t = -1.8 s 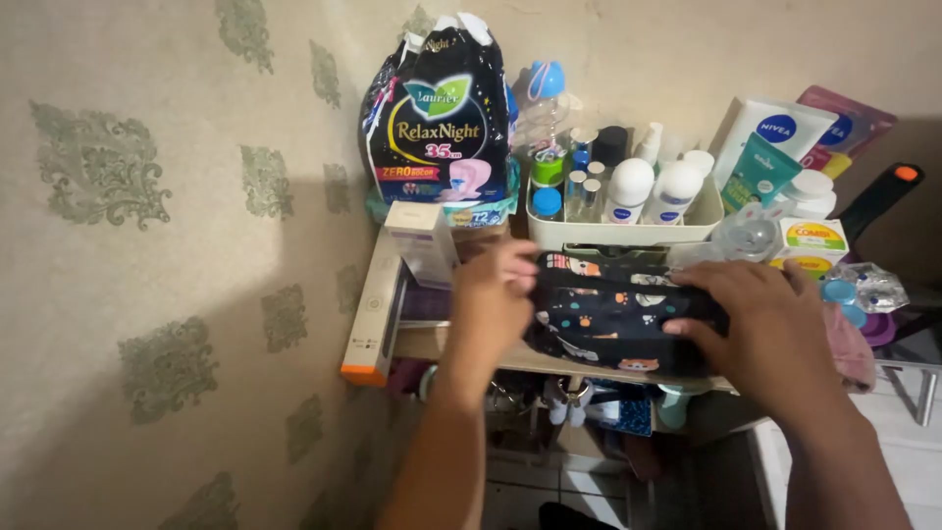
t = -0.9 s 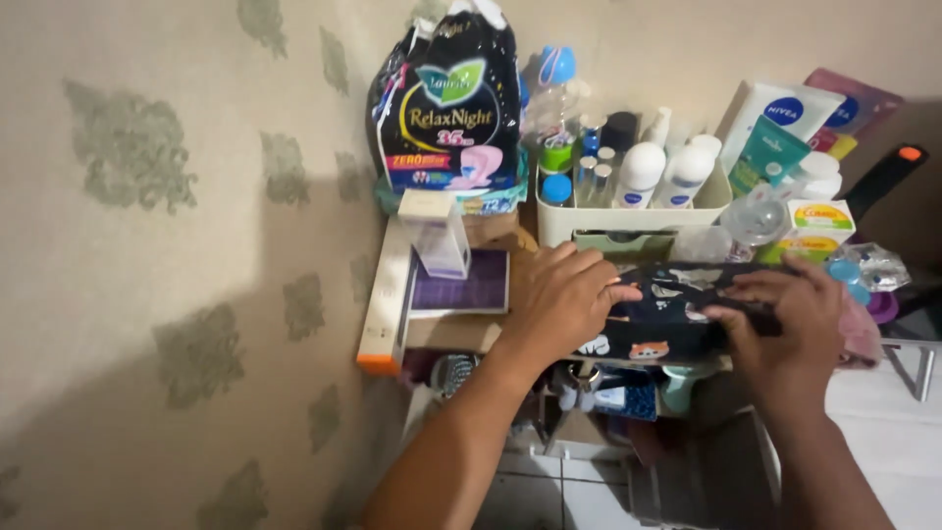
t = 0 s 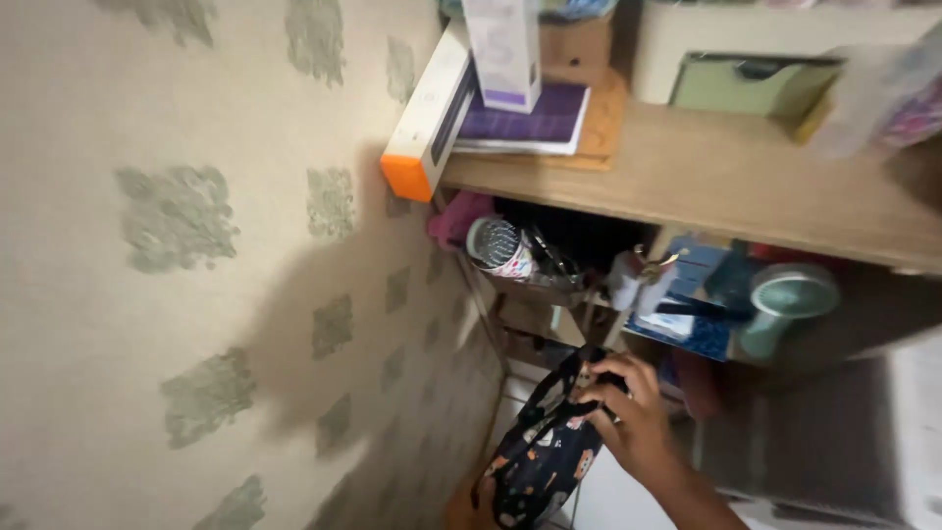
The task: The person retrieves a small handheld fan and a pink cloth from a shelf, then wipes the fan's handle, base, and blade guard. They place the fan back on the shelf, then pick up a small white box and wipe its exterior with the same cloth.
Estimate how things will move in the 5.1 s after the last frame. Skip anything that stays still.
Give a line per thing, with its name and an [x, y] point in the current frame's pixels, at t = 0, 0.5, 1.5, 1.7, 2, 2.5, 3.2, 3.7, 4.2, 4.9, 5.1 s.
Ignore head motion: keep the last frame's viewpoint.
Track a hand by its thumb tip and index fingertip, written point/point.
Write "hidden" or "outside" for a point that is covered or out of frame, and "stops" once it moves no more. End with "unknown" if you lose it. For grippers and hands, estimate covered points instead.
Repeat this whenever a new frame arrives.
black cartoon-print pouch: [548, 445] [544, 377] [578, 320] [581, 332] [572, 317] [565, 327] [595, 339] stops
beige striped pouch: hidden [544, 282] [546, 269] [542, 282] [537, 293] [558, 305] stops
long pink plastic case: [696, 383] [696, 383] [696, 383] [696, 383] [696, 383] [696, 383] [696, 383] [696, 373] [647, 396] [624, 390] [621, 392]
left hand: [488, 479]/[496, 455] [519, 389]/[527, 387] [544, 300]/[559, 272] [544, 298]/[549, 278] [531, 305]/[527, 291] [546, 334]/[532, 321] [635, 404]/[635, 391] [617, 416]/[616, 404] [648, 404]/[643, 405] [627, 398]/[621, 401] [624, 400]/[619, 400]
right hand: [585, 403]/[582, 399] [568, 365]/[582, 344] [588, 337]/[605, 316] [604, 344]/[623, 327] [583, 322]/[596, 302] [554, 350]/[575, 314] [700, 385]/[692, 398] [676, 400]/[687, 396] [651, 426]/[641, 420] [687, 364]/[677, 361] [685, 372]/[679, 369]

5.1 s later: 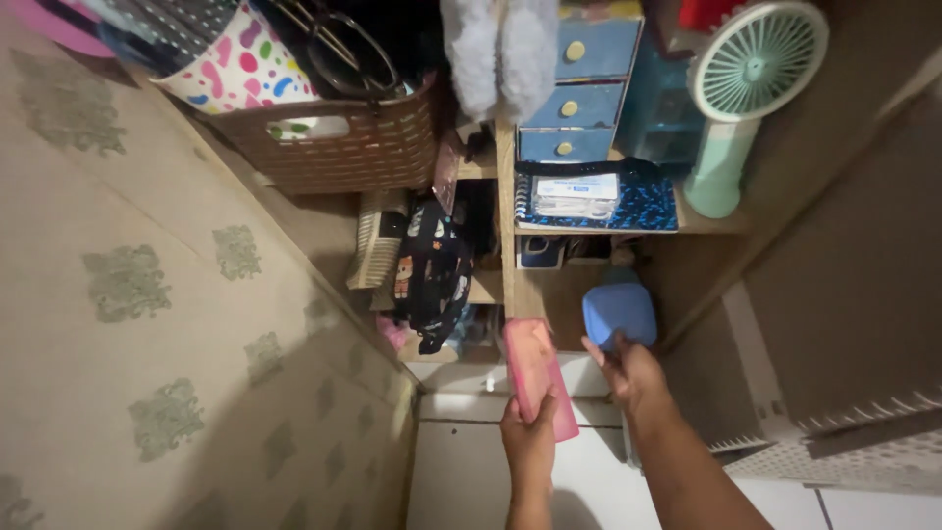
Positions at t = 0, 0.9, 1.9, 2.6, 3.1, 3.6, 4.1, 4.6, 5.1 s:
long pink plastic case: [539, 377] outside outside stops
container with blue lid: [620, 318] hidden outside stops
mint handheld fan: [748, 91] hidden hidden [767, 93] [772, 103] [870, 23] outside hidden hidden
mint fan base: [711, 194] [711, 194] [711, 194] hidden hidden hidden [805, 342] outside hidden

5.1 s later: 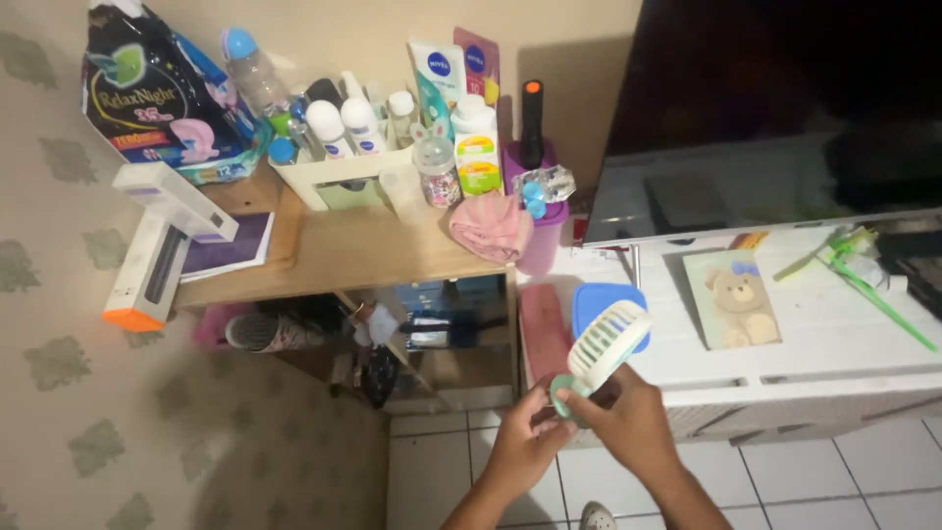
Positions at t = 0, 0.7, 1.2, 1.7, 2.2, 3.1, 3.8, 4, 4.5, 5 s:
mint handheld fan: [605, 347] [666, 274] [652, 263] [715, 240] [601, 269] [348, 243] [344, 233] stops
mint fan base: [565, 395] hidden hidden [710, 318] [587, 362] [297, 315] [366, 275] [388, 276] [419, 291] [403, 258]
pink cloth: [490, 227] [490, 227] [490, 227] [490, 227] [490, 227] [490, 227] [493, 214] [433, 262] [460, 266] [466, 281]
left hand: [573, 422]/[558, 375] [644, 352]/[600, 307] [662, 330]/[634, 295] [740, 330]/[667, 286] [617, 373]/[602, 364] [317, 325]/[316, 293] [377, 294]/[392, 272] [417, 291]/[423, 285] [431, 306]/[440, 302] [410, 272]/[429, 257]
right hand: [562, 395]/[585, 380] [647, 299]/[667, 286] [644, 299]/[665, 285] [697, 299]/[704, 289] [582, 333]/[584, 318] [361, 262]/[380, 254] [481, 226]/[488, 208] [411, 281]/[418, 244] [424, 239]/[426, 283] [447, 279]/[436, 290]

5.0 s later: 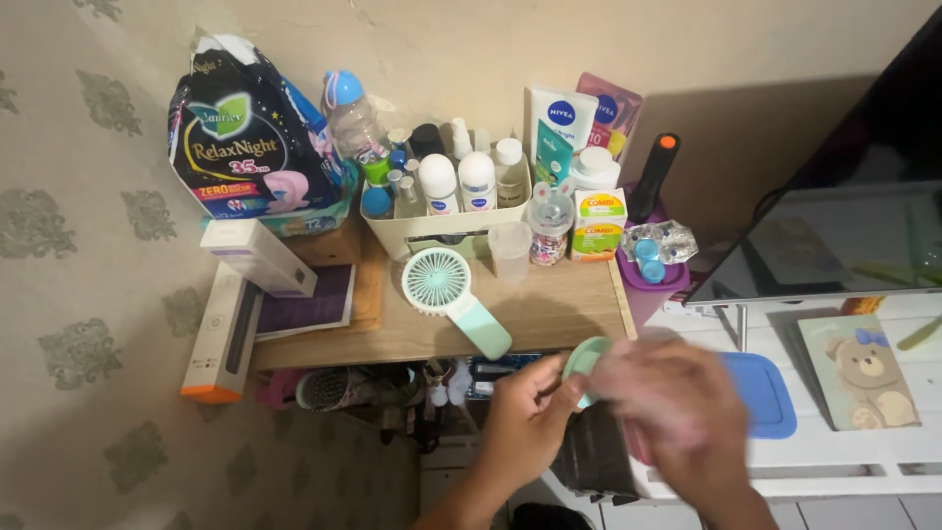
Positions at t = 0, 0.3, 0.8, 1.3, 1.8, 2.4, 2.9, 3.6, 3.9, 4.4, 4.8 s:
mint fan base: [584, 368] [576, 348] [638, 368] [615, 379] [578, 352] [571, 383] [570, 386] [586, 404] [571, 406] [583, 394] [580, 395]
pink cloth: [651, 392] [608, 391] [711, 371] [735, 361] [613, 388] [613, 407] [626, 394] [632, 437] [596, 447] [637, 448] [609, 431]
left hand: [585, 380]/[592, 352] [565, 369]/[562, 342] [609, 398]/[625, 371] [589, 374]/[590, 364] [572, 349]/[572, 333] [563, 336]/[608, 328] [547, 342]/[587, 344] [566, 385]/[598, 370] [558, 367]/[585, 385] [559, 369]/[594, 364] [570, 362]/[591, 379]
right hand: [670, 416]/[616, 403] [617, 403]/[608, 367] [656, 372]/[646, 373] [690, 354]/[693, 340] [634, 416]/[602, 360] [633, 436]/[598, 375] [630, 429]/[612, 358] [596, 438]/[592, 447] [613, 446]/[579, 412] [639, 437]/[613, 445] [637, 478]/[586, 393]

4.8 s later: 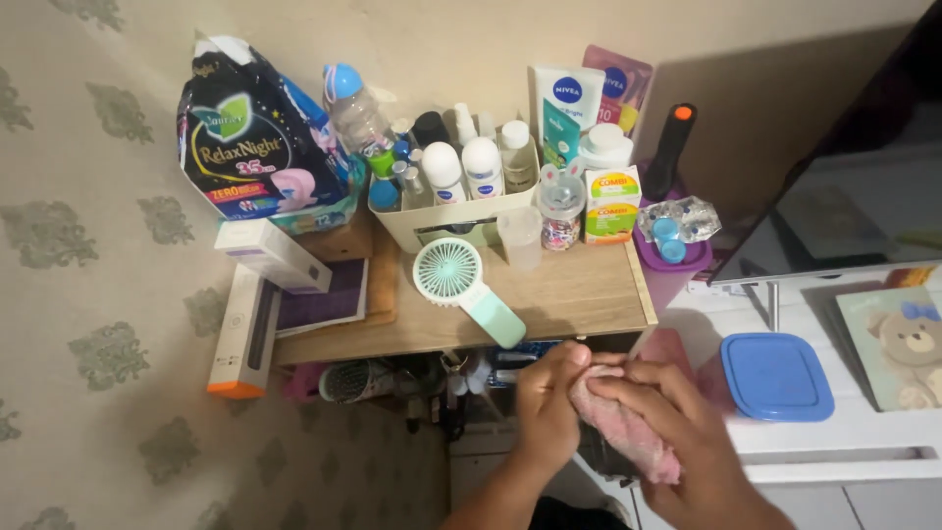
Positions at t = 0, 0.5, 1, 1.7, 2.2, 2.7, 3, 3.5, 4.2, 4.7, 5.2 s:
mint fan base: [590, 385] [586, 387] [582, 388] [585, 372] [587, 363] [584, 368] [573, 365] [574, 375] [557, 376] [582, 383] [587, 370]
pink cloth: [623, 421] [629, 425] [636, 412] [632, 394] [612, 420] [660, 399] [650, 414] [644, 414] [675, 434] [634, 429] [646, 437]
left hand: [580, 352]/[603, 368] [597, 354]/[630, 361] [565, 346]/[601, 357] [585, 340]/[612, 343] [559, 326]/[602, 343] [550, 323]/[594, 333] [530, 324]/[569, 331] [549, 324]/[578, 350] [542, 342]/[581, 346] [594, 358]/[616, 363] [615, 381]/[639, 350]
right hand: [652, 469]/[596, 383] [629, 468]/[610, 386] [633, 440]/[614, 374] [648, 430]/[623, 353] [615, 422]/[588, 395] [647, 421]/[647, 377] [666, 437]/[652, 374] [667, 448]/[630, 382] [683, 433]/[662, 388] [647, 444]/[610, 388] [618, 430]/[612, 408]

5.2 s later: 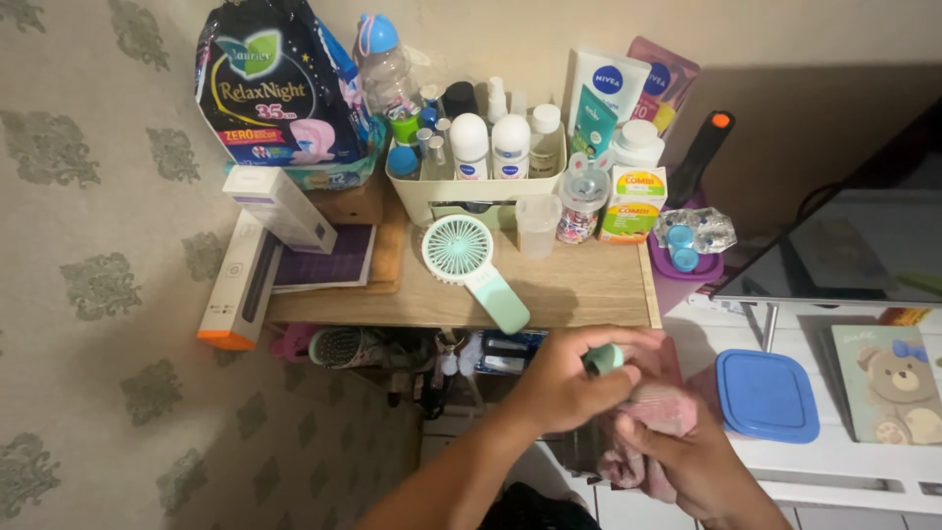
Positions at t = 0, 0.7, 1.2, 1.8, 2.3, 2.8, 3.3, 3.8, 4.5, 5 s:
mint fan base: [603, 359] [613, 376] [628, 369] [614, 370] [625, 383] [627, 392] [607, 387] [562, 372] [596, 401] [566, 367]
pink cloth: [648, 431] [690, 383] [684, 385] [688, 382] [667, 392] [672, 391] [658, 370] [621, 423] [645, 441] [617, 393]
left hand: [633, 373]/[658, 345] [599, 361]/[604, 352] [613, 388]/[614, 340] [611, 382]/[604, 349] [636, 397]/[622, 367] [626, 423]/[630, 365] [619, 430]/[608, 358] [545, 366]/[591, 329] [561, 422]/[618, 364] [539, 384]/[580, 334]
right hand: [620, 422]/[614, 400] [669, 362]/[647, 340] [635, 385]/[644, 340] [648, 367]/[651, 329] [646, 395]/[624, 342] [656, 374]/[620, 350] [659, 356]/[609, 366] [619, 454]/[603, 389] [632, 440]/[604, 431] [566, 436]/[583, 340]

